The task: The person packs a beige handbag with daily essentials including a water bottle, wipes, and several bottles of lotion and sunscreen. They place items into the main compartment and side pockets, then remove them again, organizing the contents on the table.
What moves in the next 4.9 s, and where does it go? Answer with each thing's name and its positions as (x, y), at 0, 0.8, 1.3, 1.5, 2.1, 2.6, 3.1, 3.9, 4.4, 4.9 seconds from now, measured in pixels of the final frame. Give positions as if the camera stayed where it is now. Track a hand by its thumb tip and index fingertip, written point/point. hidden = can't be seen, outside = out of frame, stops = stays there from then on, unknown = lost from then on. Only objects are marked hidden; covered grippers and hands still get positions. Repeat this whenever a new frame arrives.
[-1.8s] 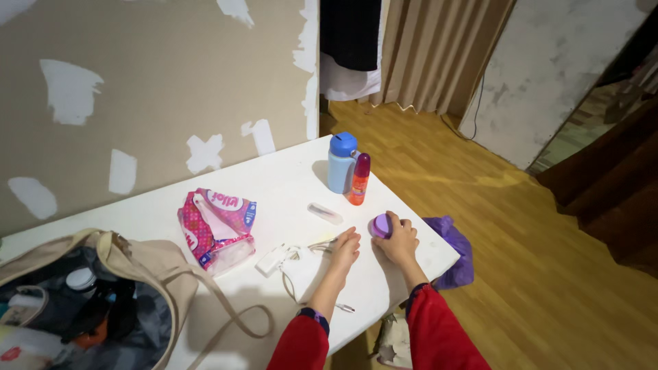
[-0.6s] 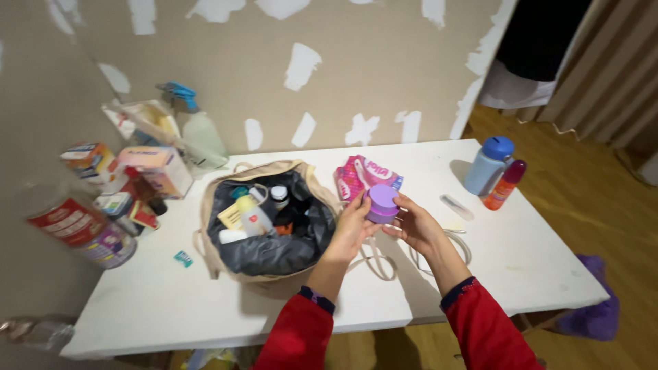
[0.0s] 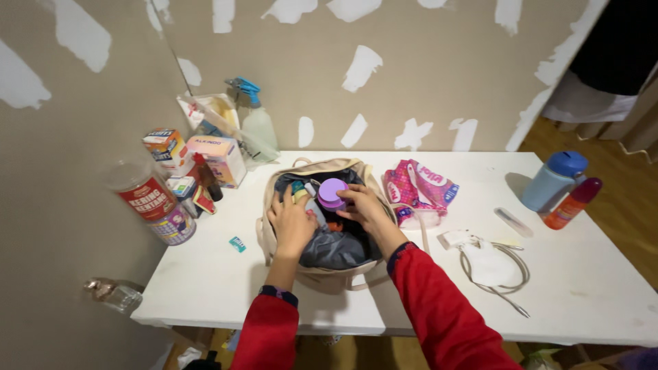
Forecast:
orange bottle with purple cap: (572, 203) (572, 203) (572, 203) (572, 203) (572, 203) (573, 207) (542, 207) (448, 200) (368, 185) (330, 185)
left hand: (312, 216)/(309, 195) (316, 224)/(308, 197) (409, 213)/(401, 190) (469, 221)/(464, 198) (552, 218)/(542, 199) (547, 221)/(539, 208) (536, 231)/(521, 213) (428, 215)/(440, 208) (352, 219)/(344, 209) (349, 277)/(345, 261)
right hand: (340, 194)/(342, 188) (353, 188)/(354, 191) (406, 198)/(398, 196) (492, 199)/(482, 194) (571, 213)/(622, 204) (562, 211)/(575, 205) (537, 209)/(539, 208) (475, 186)/(447, 192) (374, 174)/(390, 146) (328, 187)/(341, 163)

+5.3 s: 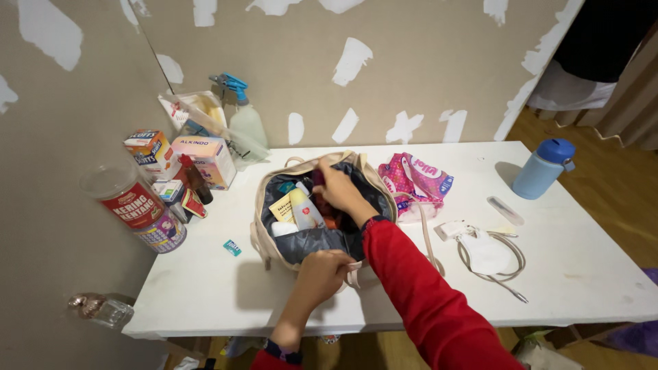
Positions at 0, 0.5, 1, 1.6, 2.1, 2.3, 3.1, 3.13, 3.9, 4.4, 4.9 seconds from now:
pink tissue pack: (415, 186) (415, 186) (409, 182) (414, 182) (429, 178) (438, 165) (368, 177) (365, 176) (326, 213) (314, 221) (341, 197)
left hand: (353, 265)/(354, 265) (352, 266)/(350, 266) (379, 226)/(379, 212) (406, 191)/(390, 194) (412, 178)/(409, 179) (422, 186)/(402, 167) (336, 206)/(337, 196) (339, 217)/(337, 205) (317, 260)/(329, 250) (316, 261)/(319, 262) (310, 249)/(316, 245)
right hand: (315, 190)/(321, 168) (332, 181)/(331, 165) (406, 166)/(410, 167) (426, 190)/(435, 192) (451, 189)/(440, 186) (461, 187)/(453, 180) (377, 176)/(374, 169) (374, 177)/(370, 170) (341, 189)/(321, 191) (336, 206)/(321, 185) (366, 165)/(370, 164)

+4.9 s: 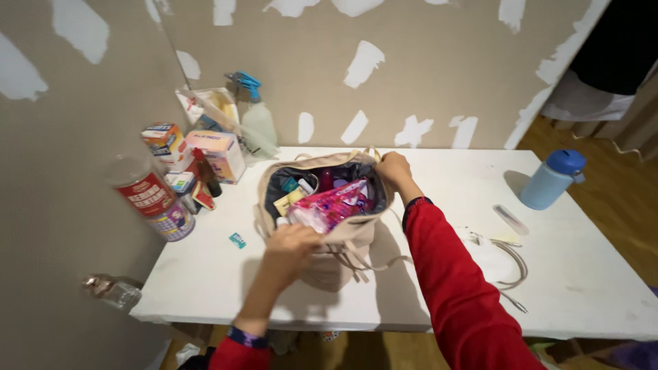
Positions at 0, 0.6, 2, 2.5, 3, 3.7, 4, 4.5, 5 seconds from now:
beige handbag: (324, 214) (349, 194) (347, 205) (346, 206) (346, 205) (348, 206) stops
left hand: (315, 245)/(321, 241) (283, 134)/(285, 133) (445, 182)/(430, 168) (439, 175)/(430, 170) (427, 160)/(424, 167) (414, 166)/(409, 172) (409, 168)/(407, 172) (389, 172)/(383, 172) (376, 168)/(368, 171)
right hand: (376, 166)/(380, 166) (433, 146)/(432, 158) (452, 163)/(445, 166) (456, 163)/(448, 165) (466, 159)/(455, 160) (479, 168)/(471, 169) (477, 172)/(469, 172) (493, 174)/(486, 174) (489, 180)/(482, 181)

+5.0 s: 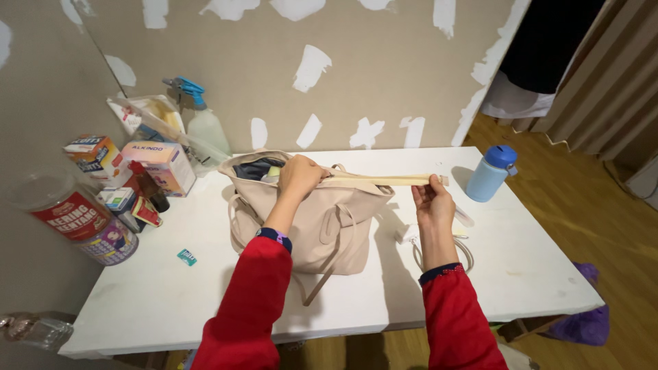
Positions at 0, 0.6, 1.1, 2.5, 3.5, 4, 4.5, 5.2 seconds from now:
beige handbag: (305, 216) (306, 217) (312, 218) (317, 195) (311, 201) (302, 211) (308, 202) (308, 202)
left hand: (326, 173)/(319, 176) (289, 162)/(281, 159) (249, 156)/(243, 152) (233, 138)/(219, 138) (368, 248)/(362, 231) (354, 275)/(365, 260) (395, 227)/(394, 213) (485, 165)/(478, 160)
right hand: (435, 177)/(429, 178) (439, 177)/(434, 178) (442, 191)/(437, 190) (403, 138)/(400, 149) (366, 172)/(361, 180) (317, 206)/(312, 205) (382, 201)/(371, 196) (492, 189)/(533, 176)

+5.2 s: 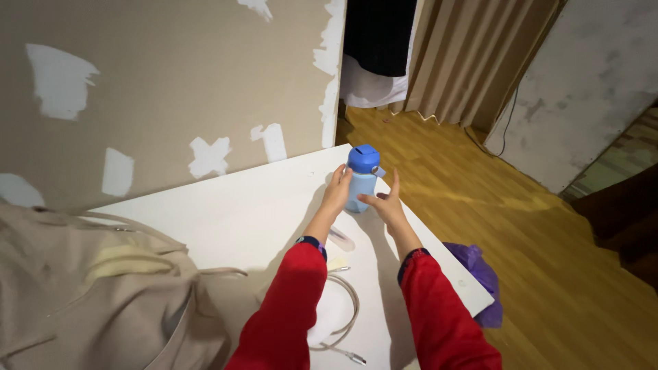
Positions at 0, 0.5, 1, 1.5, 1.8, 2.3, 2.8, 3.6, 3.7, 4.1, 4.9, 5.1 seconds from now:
beige handbag: (103, 298) (103, 298) (103, 298) (84, 315) (77, 321) (59, 322) (19, 350) (25, 345) (29, 346) outside outside outside
blue water bottle: (361, 179) (352, 185) (284, 224) (161, 274) (146, 297) (89, 309) (22, 355) (45, 365) (50, 365) (88, 330) (61, 361) (51, 367)
left hand: (348, 171)/(344, 165) (346, 184)/(335, 171) (201, 281)/(209, 263) (70, 317)/(93, 275) (58, 323)/(89, 276) outside/(128, 367) outside (64, 266)/(72, 283) (70, 266)/(68, 293) (66, 343)/(38, 330) outside (64, 313)/(55, 305)
right hand: (359, 198)/(398, 172) (342, 189)/(372, 166) (293, 209)/(337, 181) (188, 245)/(241, 227) (162, 277)/(234, 230) (86, 289)/(161, 213) (56, 355)/(72, 250) outside/(110, 263) outside/(108, 267) (89, 330)/(146, 249) (90, 364)/(111, 272) (83, 369)/(102, 275)

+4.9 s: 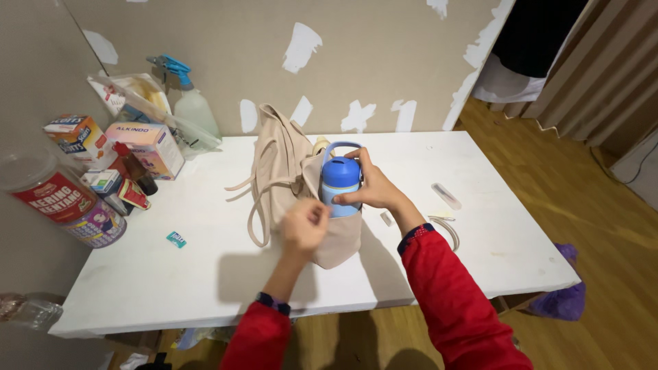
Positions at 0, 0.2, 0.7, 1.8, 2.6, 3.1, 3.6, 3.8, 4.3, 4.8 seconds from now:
beige handbag: (300, 191) (301, 191) (298, 190) (296, 190) (293, 192) (301, 185) (321, 188) (324, 186) (321, 190) (317, 190)
blue water bottle: (340, 188) (339, 188) (338, 206) (336, 214) (336, 214) (275, 222) (266, 196) (263, 188) stops
left hand: (329, 207)/(321, 205) (314, 175)/(303, 172) (310, 169)/(307, 165) (292, 182)/(293, 195) (310, 194)/(313, 189) (262, 161)/(265, 157) (279, 136)/(283, 119) (301, 175)/(313, 167) (272, 118)/(278, 139) (260, 127)/(229, 121)
right hand: (337, 200)/(346, 157) (335, 201)/(345, 157) (336, 228)/(340, 181) (322, 156)/(326, 174) (296, 138)/(278, 144) (333, 123)/(333, 121) (357, 148)/(357, 136) (391, 147)/(405, 128) (415, 126)/(407, 124) (393, 124)/(391, 121)

